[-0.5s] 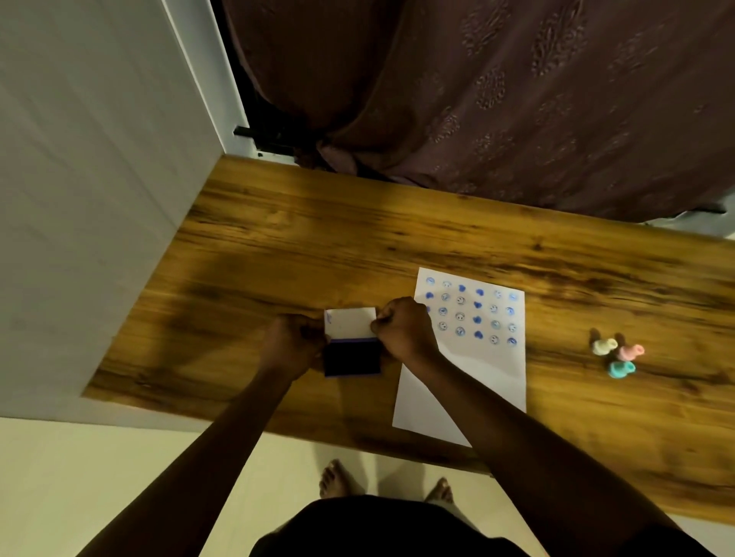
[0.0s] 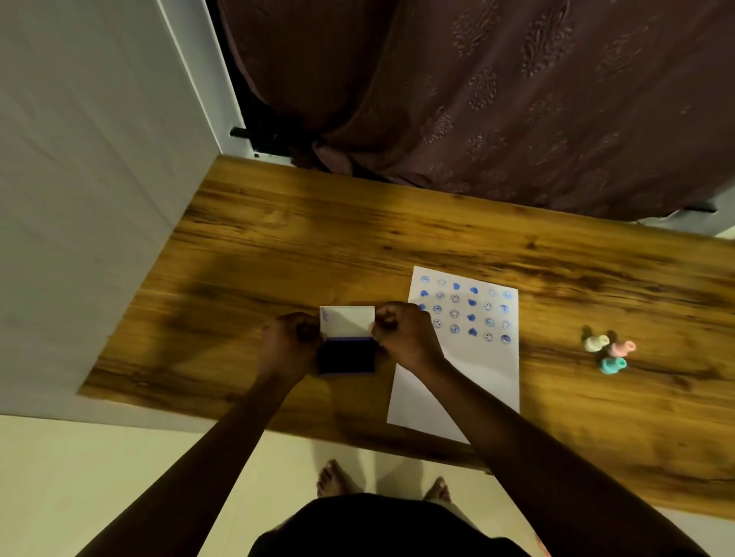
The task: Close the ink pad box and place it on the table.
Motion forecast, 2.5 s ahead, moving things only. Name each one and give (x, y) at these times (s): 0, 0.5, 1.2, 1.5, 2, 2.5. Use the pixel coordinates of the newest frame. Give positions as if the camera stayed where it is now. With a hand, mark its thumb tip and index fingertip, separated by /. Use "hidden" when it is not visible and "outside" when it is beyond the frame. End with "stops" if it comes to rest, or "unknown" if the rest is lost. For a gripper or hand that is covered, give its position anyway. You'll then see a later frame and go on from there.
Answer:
blue ink pad box with white lid: (347, 342) (346, 358) (346, 361) (346, 359) (389, 342) (537, 372)
left hand: (314, 338)/(322, 329) (308, 358)/(320, 346) (320, 358)/(321, 344) (321, 356)/(320, 344) (365, 336)/(363, 331) (515, 360)/(511, 338)
right hand: (373, 325)/(374, 317) (377, 337)/(373, 341) (375, 358)/(371, 343) (376, 355)/(373, 335) (415, 344)/(421, 318) (573, 383)/(578, 363)

